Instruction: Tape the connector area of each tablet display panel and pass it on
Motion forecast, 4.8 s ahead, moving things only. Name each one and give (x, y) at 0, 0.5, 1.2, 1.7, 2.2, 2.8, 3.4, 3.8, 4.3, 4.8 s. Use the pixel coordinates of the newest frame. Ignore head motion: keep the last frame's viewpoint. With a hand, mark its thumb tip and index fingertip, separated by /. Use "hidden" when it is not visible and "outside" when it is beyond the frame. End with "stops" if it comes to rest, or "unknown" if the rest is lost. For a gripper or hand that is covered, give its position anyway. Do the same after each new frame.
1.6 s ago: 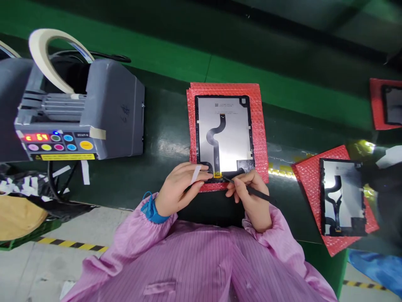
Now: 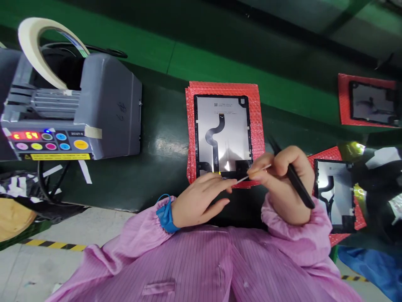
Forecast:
black tweezers: (295, 180) (229, 134) (266, 138) (334, 235) (354, 229) (346, 241) (361, 206) (262, 154) (316, 176) (326, 183)
white tape strip: (250, 175) (207, 151) (214, 134) (214, 134) (214, 134) (214, 134) hidden hidden hidden hidden
tablet display panel: (335, 195) (335, 195) (335, 195) (335, 195) (347, 190) (345, 194) (305, 163) (225, 137) stops
red bubble wrap sheet: (332, 197) (332, 197) (332, 197) (332, 197) (334, 189) (326, 193) (247, 162) (224, 140) stops
left hand: (227, 199)/(239, 187) (215, 176)/(222, 168) (212, 172)/(229, 166) (313, 213)/(306, 209) (346, 213)/(338, 203) (344, 197)/(338, 184) (269, 147)/(253, 132) (190, 112)/(178, 96) (222, 176)/(236, 160) (218, 175)/(234, 156)
right hand: (245, 174)/(273, 179) (202, 141)/(224, 135) (247, 129)/(261, 136) (319, 223)/(318, 233) (340, 217)/(353, 225) (335, 229)/(342, 235) (336, 192)/(345, 197) (250, 149)/(265, 153) (308, 163)/(306, 167) (314, 167)/(309, 175)

